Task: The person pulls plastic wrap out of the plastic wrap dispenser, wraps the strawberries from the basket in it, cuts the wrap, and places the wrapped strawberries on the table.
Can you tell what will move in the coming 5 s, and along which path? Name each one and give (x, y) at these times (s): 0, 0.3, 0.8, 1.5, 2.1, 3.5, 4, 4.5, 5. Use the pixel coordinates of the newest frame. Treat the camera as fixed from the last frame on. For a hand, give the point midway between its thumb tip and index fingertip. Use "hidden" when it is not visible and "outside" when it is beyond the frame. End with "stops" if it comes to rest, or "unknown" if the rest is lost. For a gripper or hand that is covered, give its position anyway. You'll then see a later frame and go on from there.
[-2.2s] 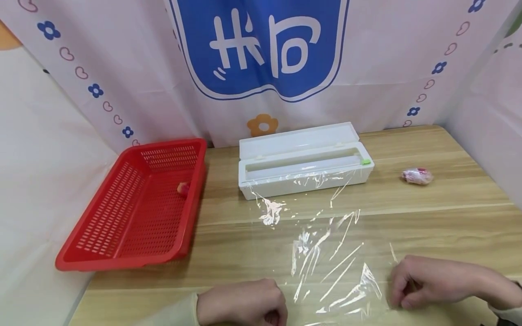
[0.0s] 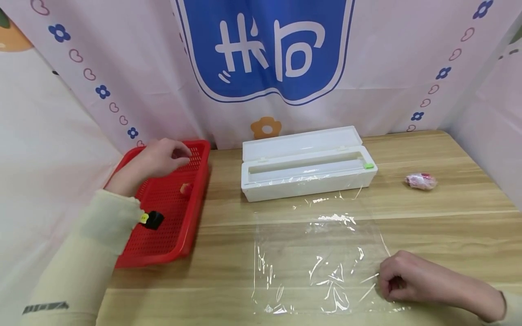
red strawberry: (186, 189) (186, 189) (189, 185) (188, 187) (188, 187) (242, 177) (294, 203) (314, 238) (320, 259)
left hand: (185, 161) (185, 180) (188, 188) unknown

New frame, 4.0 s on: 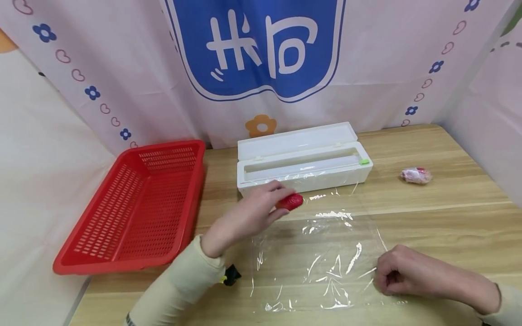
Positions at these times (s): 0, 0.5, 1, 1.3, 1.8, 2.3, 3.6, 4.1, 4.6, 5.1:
clear plastic wrap sheet: (316, 247) (315, 246) (315, 246) (314, 246) (315, 247) (315, 247) (314, 244) (313, 242) (313, 232) (313, 230)
red strawberry: (290, 201) (311, 237) (317, 257) (319, 264) stops
left hand: (286, 204) (305, 238) (311, 262) (312, 266) (315, 268) (316, 268) (315, 269) (316, 269) (315, 255) (316, 258)
right hand: (379, 287) (379, 286) (379, 287) (378, 288) (378, 289) (381, 295) (341, 306) (330, 296) (324, 268) (323, 254)

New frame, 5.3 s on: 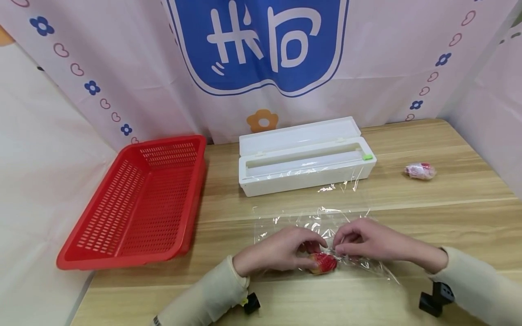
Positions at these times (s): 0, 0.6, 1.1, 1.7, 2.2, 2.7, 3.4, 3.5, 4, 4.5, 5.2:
red strawberry: (323, 263) (322, 263) (323, 263) (322, 263) (323, 263) (322, 263) (322, 263) (320, 263) (320, 263) (320, 259) (317, 251)
left hand: (316, 256) (314, 259) (314, 260) (309, 259) (309, 258) (305, 258) (259, 270) (257, 268) (308, 269) (311, 261) (307, 241)
right hand: (329, 251) (357, 261) (379, 258) (355, 249) (319, 261) (315, 264) (317, 263) (316, 263) (315, 263) (318, 248) (312, 251)

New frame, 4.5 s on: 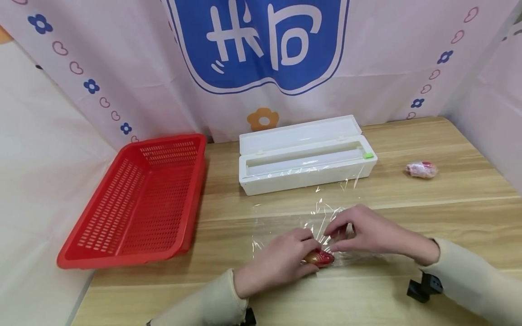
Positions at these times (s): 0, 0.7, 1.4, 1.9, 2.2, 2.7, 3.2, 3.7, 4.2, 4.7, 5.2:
clear plastic wrap sheet: (314, 223) (313, 216) (313, 213) (311, 209) (311, 207) (310, 204) (310, 201) (310, 197) (310, 195) (311, 193) (315, 195)
red strawberry: (321, 258) (317, 250) (316, 244) (316, 237) (315, 232) (314, 225) (314, 220) (311, 214) (311, 207) stops
left hand: (312, 260) (307, 240) (307, 245) (307, 236) (307, 235) (304, 225) (305, 221) (303, 216) (301, 207) stops
right hand: (319, 247) (313, 250) (314, 234) (311, 235) (312, 229) (311, 222) (311, 218) (310, 208) (309, 207) (310, 204) (341, 175)

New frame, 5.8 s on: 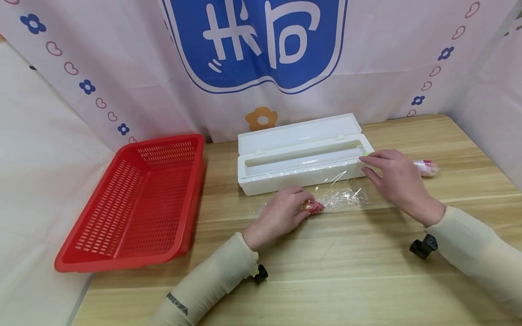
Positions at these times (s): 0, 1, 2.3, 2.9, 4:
green slide cutter: (368, 154) (368, 154) (344, 160) (279, 170) hidden
left hand: (305, 206) (340, 161) (333, 161) (274, 171) (242, 163)

